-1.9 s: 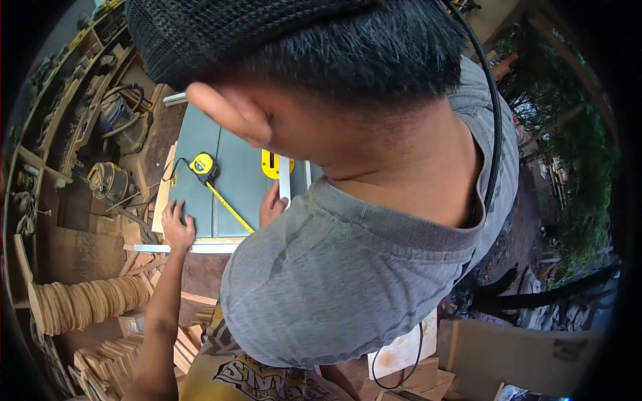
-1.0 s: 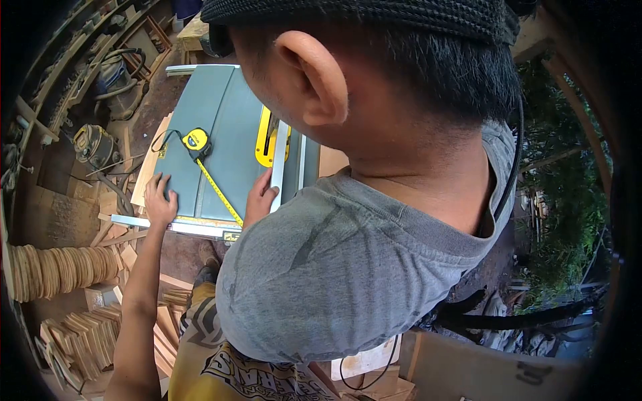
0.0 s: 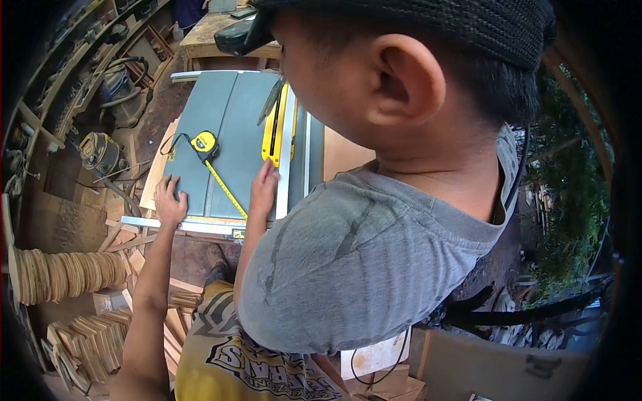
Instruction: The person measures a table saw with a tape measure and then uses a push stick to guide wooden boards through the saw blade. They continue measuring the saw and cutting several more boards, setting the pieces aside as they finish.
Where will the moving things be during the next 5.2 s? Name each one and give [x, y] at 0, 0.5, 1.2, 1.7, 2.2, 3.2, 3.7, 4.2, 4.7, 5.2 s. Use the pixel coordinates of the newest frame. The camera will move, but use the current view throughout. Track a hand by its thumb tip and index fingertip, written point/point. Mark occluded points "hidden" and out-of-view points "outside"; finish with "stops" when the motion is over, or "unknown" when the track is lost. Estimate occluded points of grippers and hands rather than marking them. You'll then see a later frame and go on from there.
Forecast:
right hand: [274, 182]/[272, 166] [272, 171]/[271, 155] [265, 162]/[264, 147] [204, 161]/[193, 137] [277, 313]/[291, 300] [281, 329]/[288, 328] [197, 120]/[183, 124] [237, 241]/[237, 230] [262, 316]/[269, 310] [265, 322]/[272, 319]

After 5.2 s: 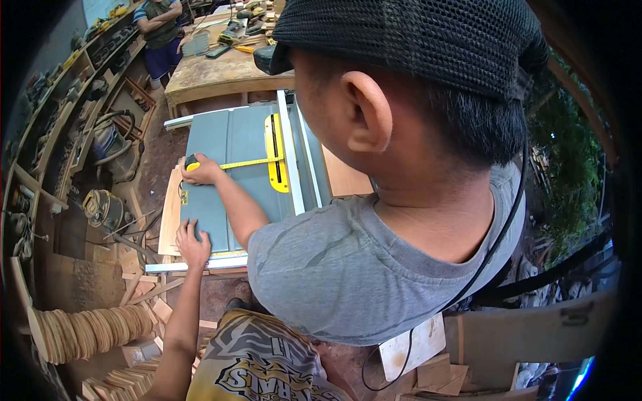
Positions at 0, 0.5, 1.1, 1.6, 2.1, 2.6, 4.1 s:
wide light wooden board: [344, 177] [344, 177] [344, 177] [344, 177] [344, 177] [344, 177] [380, 147]
left hand: [201, 233]/[194, 222] [201, 233]/[194, 221] [201, 234]/[194, 222] [201, 232]/[194, 221] [201, 233]/[194, 222] [199, 232]/[194, 221] [346, 197]/[347, 201]
right hand: [303, 340]/[309, 337] [307, 347]/[313, 346] [307, 342]/[313, 342] [307, 342]/[309, 341] [315, 331]/[315, 331] [377, 234]/[379, 232] [373, 185]/[377, 164]

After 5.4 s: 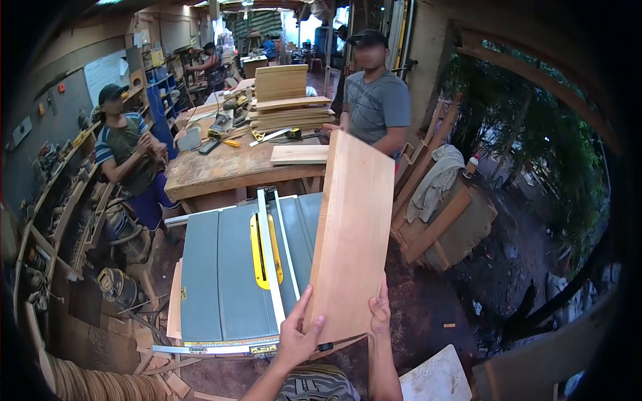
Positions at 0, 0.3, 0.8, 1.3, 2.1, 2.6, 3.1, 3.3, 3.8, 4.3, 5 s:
wide light wooden board: [352, 236] [299, 257] [230, 323] [224, 333] [226, 328] [243, 349] [256, 349] [255, 352] [257, 355] [260, 358] [233, 332]
left hand: [320, 315]/[305, 287] [277, 327]/[259, 306] [219, 372]/[205, 360] [216, 375]/[204, 366] [212, 365]/[206, 359] [226, 384]/[219, 377] [240, 386]/[228, 374] [252, 399]/[228, 375] outside/[231, 383] outside/[233, 392] outside/[213, 385]
right hand: [369, 296]/[380, 271] [332, 300]/[343, 278] [262, 347]/[267, 328] [252, 367]/[256, 342] [257, 370]/[263, 368] [271, 393]/[275, 392] [279, 391]/[286, 388] [283, 390]/[293, 376] [289, 391]/[297, 378] [290, 386]/[295, 386] [275, 360]/[272, 370]

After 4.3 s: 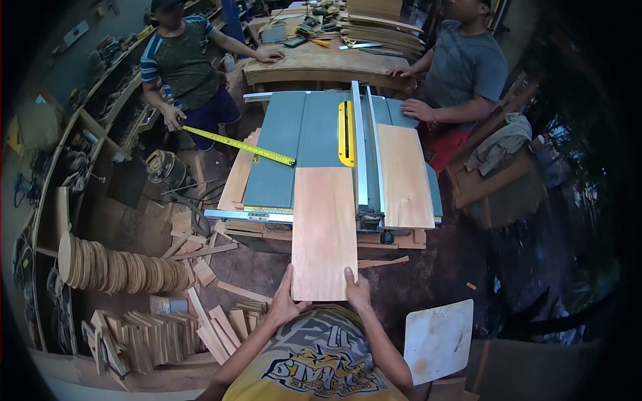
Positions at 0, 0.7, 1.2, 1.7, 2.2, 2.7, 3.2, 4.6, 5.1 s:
wide light wooden board: [325, 233] [313, 195] [303, 101] [298, 111] [302, 112] stops
left hand: [309, 303]/[287, 265] [274, 270]/[270, 252] [246, 204]/[244, 195] [262, 196]/[265, 191] stops
right hand: [346, 270]/[346, 275] [354, 226]/[344, 240] [316, 101]/[313, 113] [310, 108]/[309, 122] [311, 121]/[323, 120] [303, 151]/[304, 154] [299, 152]/[300, 154] stops

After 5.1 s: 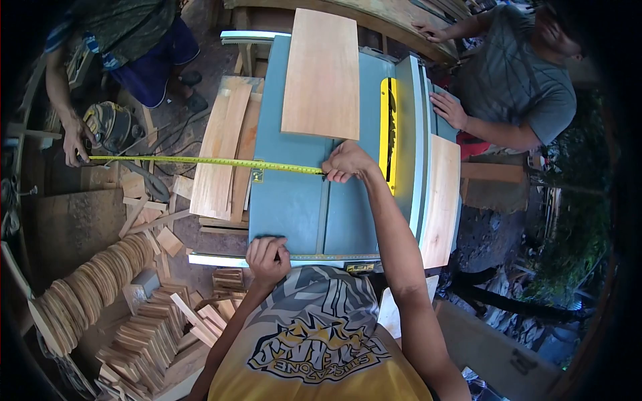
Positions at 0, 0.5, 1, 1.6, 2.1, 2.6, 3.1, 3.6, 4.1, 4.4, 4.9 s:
right hand: [326, 169]/[330, 168] [326, 167]/[327, 165] [327, 169]/[324, 167] [325, 168]/[323, 165] [326, 167]/[324, 165] [327, 170]/[323, 167] [326, 171]/[323, 167] [326, 172]/[323, 168] [332, 164]/[326, 161] [341, 175]/[327, 171] [344, 171]/[326, 172]

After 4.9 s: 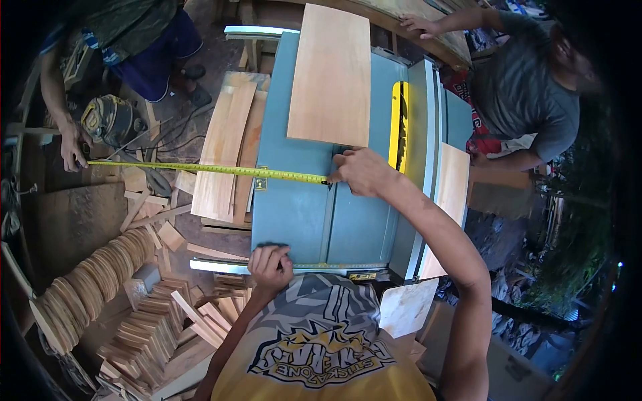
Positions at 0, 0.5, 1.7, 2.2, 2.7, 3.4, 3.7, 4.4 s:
left hand: [282, 257]/[286, 249] [283, 257]/[286, 250] [284, 256]/[288, 250] [283, 256]/[286, 251] [284, 256]/[287, 253] [284, 258]/[288, 253] [283, 256]/[286, 259] [309, 119]/[288, 98]
right hand: [351, 180]/[332, 180] [351, 178]/[333, 182] [335, 211]/[332, 207] [321, 208]/[312, 185] [319, 208]/[310, 183] [320, 213]/[312, 182] [335, 222]/[340, 198] [353, 151]/[375, 137]

